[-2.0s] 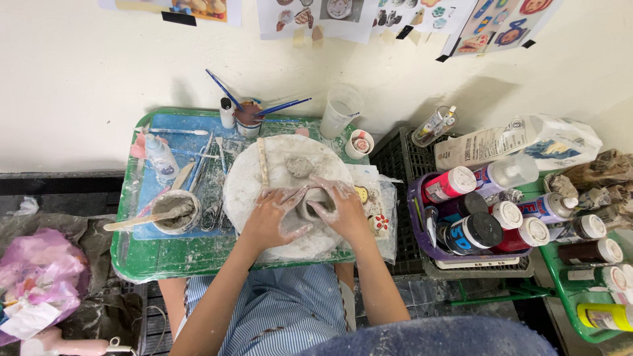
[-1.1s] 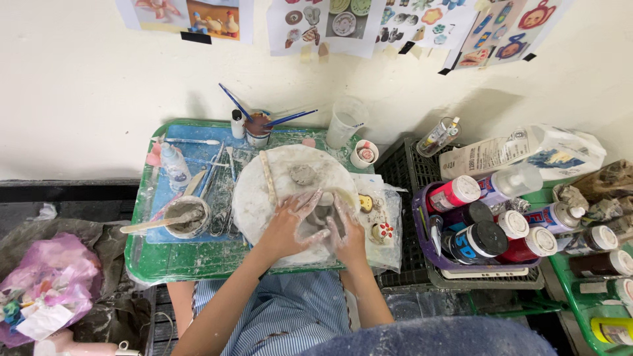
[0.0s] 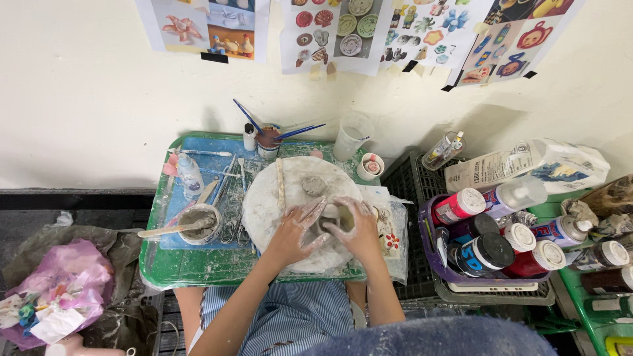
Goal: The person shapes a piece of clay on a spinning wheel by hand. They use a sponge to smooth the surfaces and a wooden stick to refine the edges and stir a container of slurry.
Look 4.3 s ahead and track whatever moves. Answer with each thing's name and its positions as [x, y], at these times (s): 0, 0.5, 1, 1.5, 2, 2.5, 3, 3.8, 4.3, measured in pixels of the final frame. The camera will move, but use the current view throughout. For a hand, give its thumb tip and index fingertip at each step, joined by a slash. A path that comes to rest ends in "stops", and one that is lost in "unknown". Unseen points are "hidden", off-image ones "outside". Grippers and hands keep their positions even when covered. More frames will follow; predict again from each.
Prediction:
right hand: [325, 226]/[336, 202] [323, 227]/[334, 200] [321, 230]/[333, 200] [337, 229]/[339, 200] [340, 228]/[341, 207] [330, 236]/[337, 206] [331, 228]/[338, 208] [326, 226]/[329, 197] [333, 224]/[335, 203]

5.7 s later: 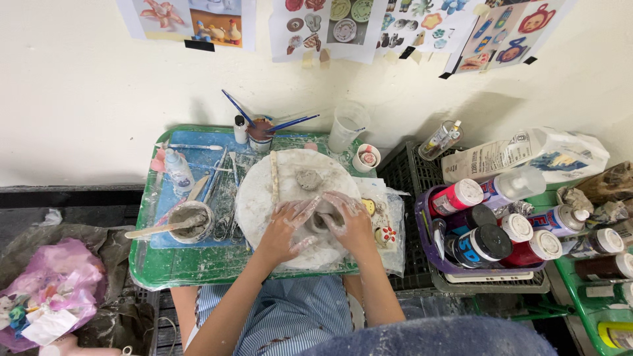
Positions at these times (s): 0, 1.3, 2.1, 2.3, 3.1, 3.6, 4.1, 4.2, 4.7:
small grey clay pot: [323, 216] [323, 215] [322, 215] [321, 215] [327, 210] [330, 206] [334, 194] [335, 192] [326, 186]
left hand: [315, 240]/[314, 202] [316, 241]/[316, 203] [315, 242]/[315, 208] [315, 242]/[315, 208] [326, 237]/[319, 194] [294, 213]/[286, 174] [321, 192]/[325, 167] [331, 190]/[334, 174] [321, 174]/[324, 153]
right hand: [322, 217]/[326, 196] [323, 221]/[331, 197] [324, 215]/[326, 194] [326, 217]/[324, 195] [329, 218]/[341, 193] [319, 204]/[335, 192] [322, 206]/[343, 182] [326, 201]/[339, 180] [328, 190]/[338, 170]

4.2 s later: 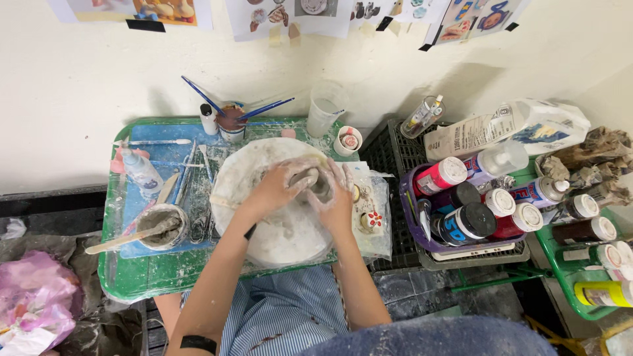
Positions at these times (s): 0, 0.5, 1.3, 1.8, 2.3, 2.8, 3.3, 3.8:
left hand: [311, 182]/[313, 164] [299, 167]/[300, 144] [305, 178]/[302, 159] [301, 184]/[307, 166] [306, 181]/[308, 163] [294, 177]/[304, 160] [293, 193]/[289, 167] [302, 204]/[289, 160]
right hand: [307, 193]/[319, 170] [308, 182]/[317, 160] [303, 191]/[314, 176] [305, 195]/[318, 171] [300, 198]/[312, 177] stops

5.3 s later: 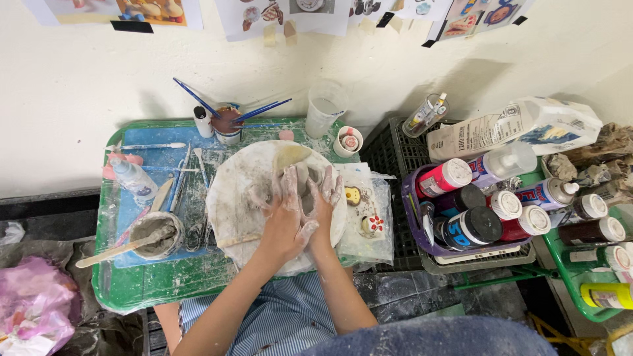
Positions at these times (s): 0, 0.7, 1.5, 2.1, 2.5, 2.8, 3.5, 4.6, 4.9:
left hand: [318, 221]/[287, 172] [299, 202]/[275, 161] [299, 222]/[294, 183] [308, 226]/[306, 183] [292, 175]/[293, 156] [297, 177]/[300, 162] [296, 176]/[299, 154] [297, 186]/[299, 162] [296, 185]/[296, 163]

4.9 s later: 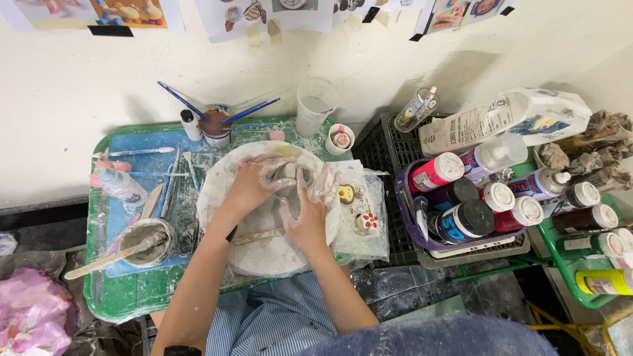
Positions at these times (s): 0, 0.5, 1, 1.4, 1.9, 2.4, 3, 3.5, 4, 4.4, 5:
left hand: [288, 185]/[287, 162] [288, 187]/[287, 162] [287, 186]/[288, 162] [288, 183]/[287, 163] [290, 181]/[288, 154] [287, 193]/[281, 164] [293, 191]/[283, 162] [290, 191]/[287, 157] [279, 205]/[264, 154] [248, 209]/[240, 182] [250, 208]/[241, 187]
right hand: [281, 204]/[299, 169] [293, 201]/[296, 171] [296, 201]/[296, 173] [301, 195]/[299, 170] [302, 202]/[307, 174] [295, 200]/[298, 172] [303, 192]/[298, 164] [307, 193]/[325, 161] [310, 198]/[338, 170] [261, 208]/[258, 178] [263, 191]/[263, 183]

